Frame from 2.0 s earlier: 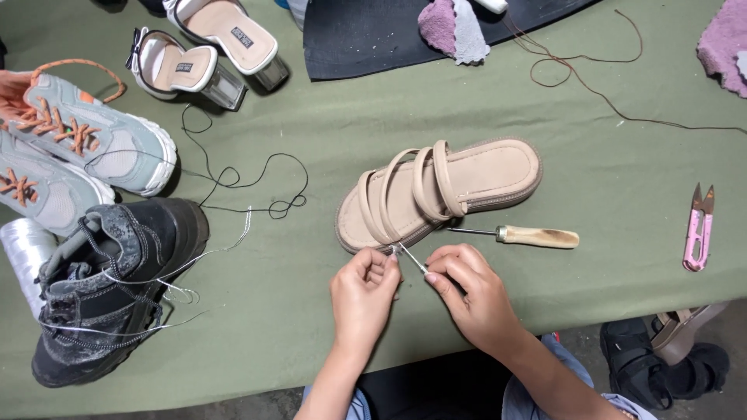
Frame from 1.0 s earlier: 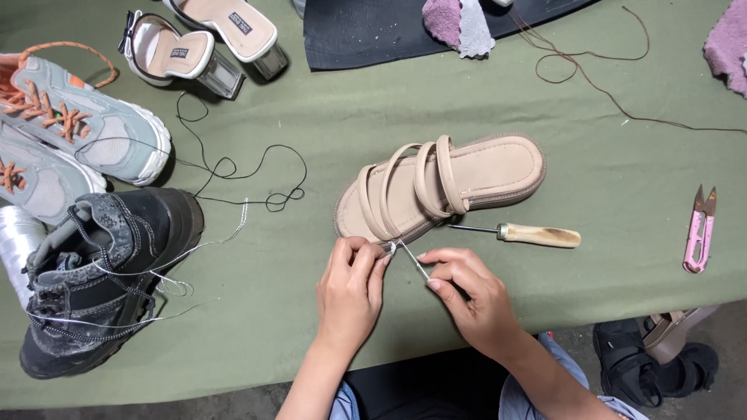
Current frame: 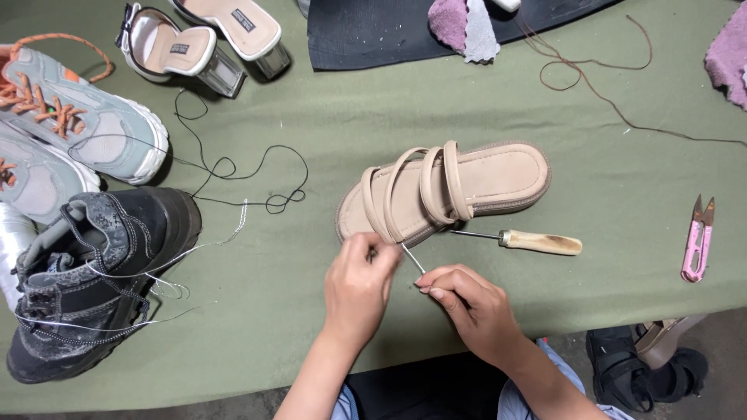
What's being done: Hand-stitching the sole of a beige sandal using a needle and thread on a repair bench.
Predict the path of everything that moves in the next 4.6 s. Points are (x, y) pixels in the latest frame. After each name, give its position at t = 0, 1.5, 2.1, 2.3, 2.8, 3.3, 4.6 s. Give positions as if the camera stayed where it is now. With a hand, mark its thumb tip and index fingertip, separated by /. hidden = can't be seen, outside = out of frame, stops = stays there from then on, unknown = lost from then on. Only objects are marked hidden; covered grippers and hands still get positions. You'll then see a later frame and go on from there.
wooden-handled awl: (521, 240) (521, 240) (521, 240) (521, 240) (521, 240) (521, 240) (506, 263)
white stitching thread: (411, 257) (403, 267) (404, 258) (399, 256) (397, 252) (391, 249) (387, 247)
left hand: (387, 256)/(390, 256) (394, 262)/(404, 280) (413, 267)/(417, 272) (399, 280)/(413, 275) (393, 268)/(401, 268) (382, 262)/(389, 264) (371, 253)/(374, 253)
right hand: (438, 288)/(430, 297) (432, 287)/(434, 291) (419, 269)/(422, 259) (397, 265)/(403, 254) (404, 254)/(408, 258) (404, 250)/(410, 258) (500, 271)/(504, 248)

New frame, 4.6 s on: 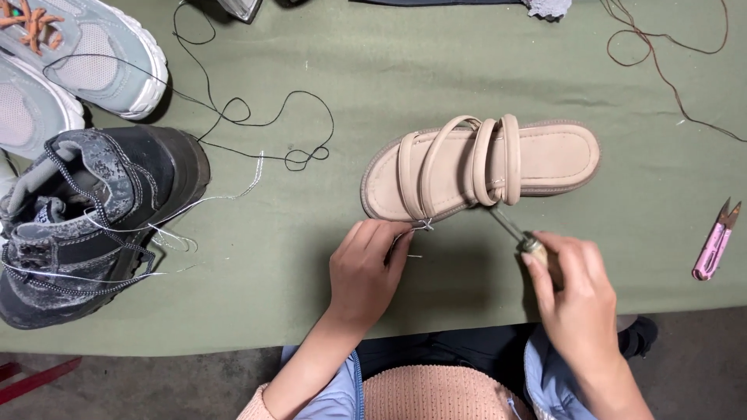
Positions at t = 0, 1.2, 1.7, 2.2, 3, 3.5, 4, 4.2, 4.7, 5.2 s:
wooden-handled awl: (535, 250) (535, 251) (535, 251) (535, 251) (535, 251) (535, 251) (535, 251) (535, 251) (500, 259) (489, 255)
white stitching thread: (423, 226) (425, 227) (424, 226) (428, 219) (440, 212) (442, 210) stops
left hand: (404, 230)/(408, 230) (408, 242)/(412, 241) (405, 238)/(408, 233) (424, 195)/(424, 201) (415, 236)/(419, 229) (425, 229)/(429, 226) (425, 230)/(429, 225) (429, 229)/(428, 226) (423, 219)/(427, 222) (421, 218)/(429, 222)
right hand: (530, 259)/(538, 236) (484, 251)/(497, 227) (434, 224)/(436, 234) (436, 225)/(436, 233) (435, 226)/(435, 229) (438, 229)/(437, 228) (435, 233)/(435, 231) (463, 236)/(466, 225) (491, 264)/(498, 245) (479, 258)/(484, 242)

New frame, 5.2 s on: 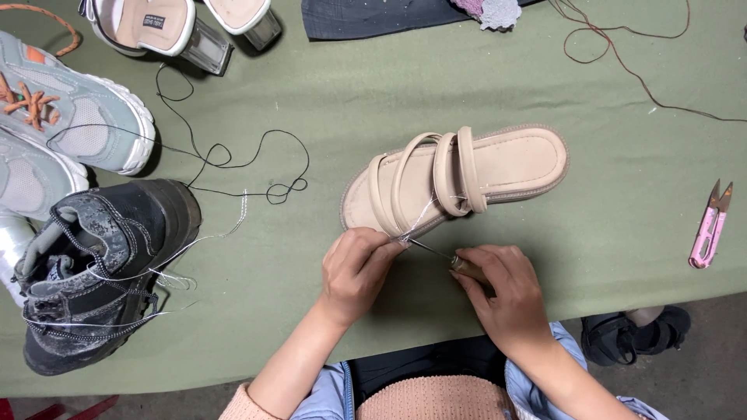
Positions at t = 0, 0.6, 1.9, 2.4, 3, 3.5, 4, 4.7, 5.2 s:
wooden-handled awl: (465, 267) (455, 255) (450, 237) (444, 236) (455, 243) (443, 241) (447, 253) (454, 269) (457, 271)
white stitching thread: (413, 228) (409, 218) (405, 214) (403, 213) (403, 215) (401, 216) (404, 222) (407, 231) (404, 232)
left hand: (391, 239)/(399, 243) (387, 234)/(397, 237) (385, 234)/(390, 236) (383, 232)/(389, 234) (379, 231)/(388, 235) (375, 233)/(389, 234) (382, 237)/(392, 239) stops
right hand: (459, 270)/(461, 254) (446, 261)/(448, 243) (445, 243)/(445, 225) (444, 244)/(437, 222) (456, 249)/(454, 231) (444, 250)/(437, 228) (450, 262)/(440, 232) (456, 275)/(445, 253) (450, 283)/(443, 253)

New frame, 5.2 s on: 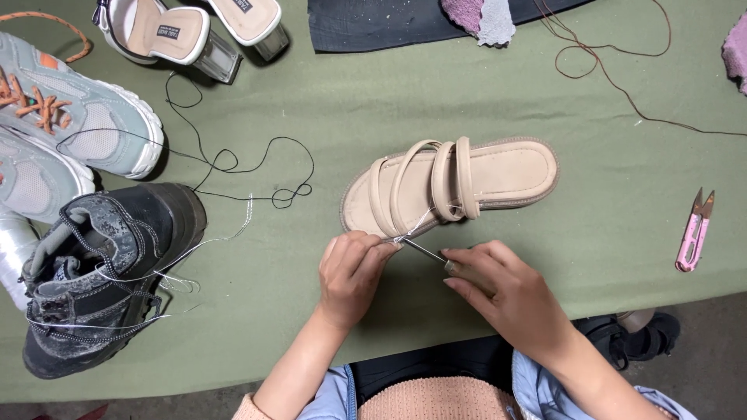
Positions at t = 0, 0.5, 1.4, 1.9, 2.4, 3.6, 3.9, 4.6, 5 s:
wooden-handled awl: (459, 271) (451, 272) (461, 262) (461, 255) (464, 255) (463, 261) stops
right hand: (452, 283)/(445, 254) (450, 279)/(445, 255) (456, 269)/(450, 252) (457, 263)/(451, 244) (460, 264)/(450, 244) (459, 266)/(450, 252) (456, 269)/(447, 251) stops

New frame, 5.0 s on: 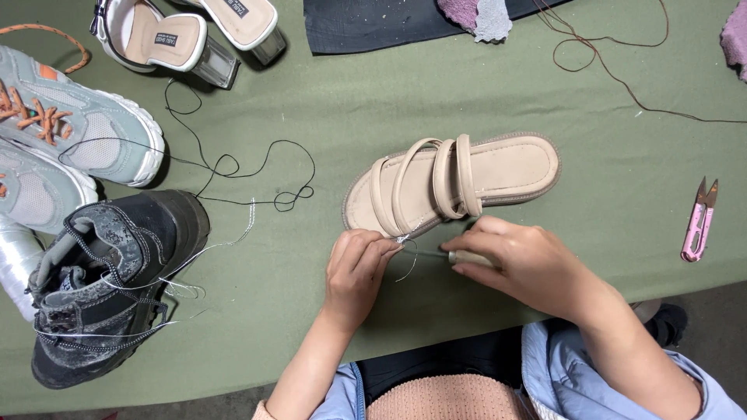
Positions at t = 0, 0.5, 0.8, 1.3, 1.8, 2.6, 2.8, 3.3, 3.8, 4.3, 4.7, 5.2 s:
wooden-handled awl: (463, 257) (474, 271) (464, 254) (486, 310) (569, 200) (577, 226) stops
right hand: (457, 267)/(448, 251) (462, 281)/(452, 265) (460, 263)/(453, 248) (479, 327)/(457, 313) (539, 215)/(542, 206) (422, 247)/(425, 253) (422, 249)/(427, 246) (417, 251)/(420, 258) (421, 245)/(420, 244) (416, 242)/(419, 241) stops

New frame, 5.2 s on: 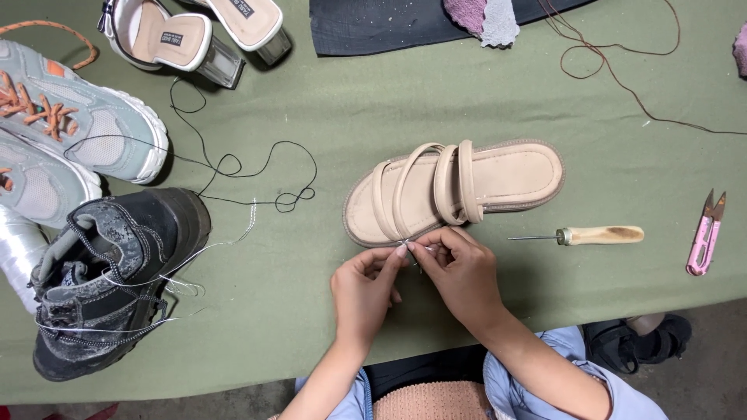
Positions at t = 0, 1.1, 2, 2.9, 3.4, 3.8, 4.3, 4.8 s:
white stitching thread: (406, 245) (405, 245) (416, 245) (411, 245) (394, 249) (388, 258) (392, 256) (407, 253)
left hand: (402, 251)/(403, 253) (401, 252)/(403, 250) (399, 250)/(404, 256) (399, 252)/(401, 251) (396, 255)/(400, 252) (392, 253)/(396, 261) (389, 254)/(391, 263) (393, 254)/(395, 256)
right hand: (418, 245)/(422, 251) (417, 247)/(417, 249) (536, 238)/(551, 223) (427, 253)/(427, 255) (388, 238)/(407, 248) (381, 245)/(391, 244) (380, 236)/(385, 236) (408, 259)/(396, 238)

